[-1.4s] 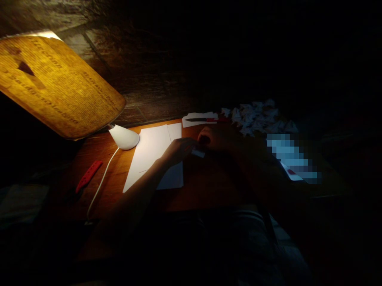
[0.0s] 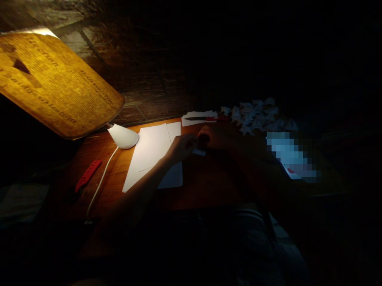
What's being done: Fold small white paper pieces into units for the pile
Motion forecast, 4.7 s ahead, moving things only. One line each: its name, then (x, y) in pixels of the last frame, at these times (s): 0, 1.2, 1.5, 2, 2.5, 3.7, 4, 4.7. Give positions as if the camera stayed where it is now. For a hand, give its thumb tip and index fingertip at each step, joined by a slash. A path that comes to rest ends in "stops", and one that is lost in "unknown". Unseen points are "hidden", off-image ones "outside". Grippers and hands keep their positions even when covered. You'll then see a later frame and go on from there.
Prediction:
small folded white paper piece: (199, 151) (198, 151) (199, 150) (199, 151) (199, 151) (195, 143) (196, 140) (197, 146)
left hand: (193, 146)/(197, 143) (192, 144)/(195, 140) (193, 143)/(194, 140) (192, 143)/(194, 141) (192, 143)/(193, 142) (189, 141)/(184, 138) (192, 139)/(188, 142) (195, 142)/(189, 151)
right hand: (199, 146)/(198, 142) (199, 146)/(198, 142) (200, 146)/(199, 142) (199, 145)/(200, 143) (199, 145)/(198, 142) (188, 147)/(194, 144) (189, 142)/(197, 141) (192, 151)/(197, 147)

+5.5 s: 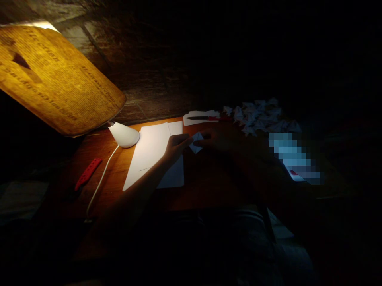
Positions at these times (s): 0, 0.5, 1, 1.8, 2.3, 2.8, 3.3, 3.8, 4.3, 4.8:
left hand: (197, 138)/(185, 149) (198, 140)/(188, 147) (196, 145)/(186, 148) (199, 151)/(193, 153) (199, 142)/(188, 149) (195, 146)/(196, 146) (193, 149)/(198, 151) (192, 150)/(198, 149) (196, 151)/(204, 149) (195, 152)/(203, 147)
right hand: (191, 146)/(195, 145) (193, 147)/(196, 146) (193, 153)/(196, 150) (193, 149)/(196, 148) (193, 145)/(198, 145) (195, 145)/(198, 146) (200, 143)/(197, 140) (199, 144)/(199, 142) (201, 143)/(199, 140) (206, 144)/(202, 144)

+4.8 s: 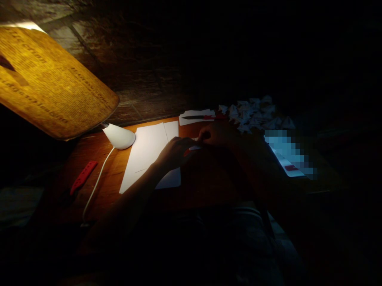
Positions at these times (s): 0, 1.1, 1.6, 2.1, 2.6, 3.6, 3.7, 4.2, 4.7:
right hand: (202, 143)/(198, 144) (201, 144)/(200, 147) (201, 145)/(197, 144) (202, 145)/(199, 145) (205, 144)/(199, 145) (208, 145)/(201, 146) (207, 147)/(202, 149) (211, 149)/(205, 153) unknown

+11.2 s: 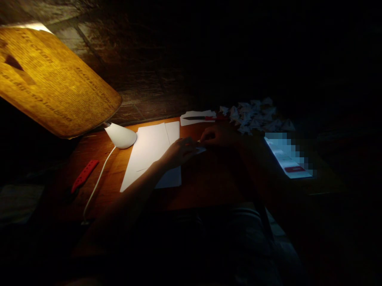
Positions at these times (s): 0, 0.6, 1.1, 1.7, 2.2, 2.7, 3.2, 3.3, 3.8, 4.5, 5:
right hand: (202, 144)/(200, 144) (200, 141)/(200, 142) (200, 140)/(201, 141) (201, 141)/(201, 142) (201, 142)/(201, 136) stops

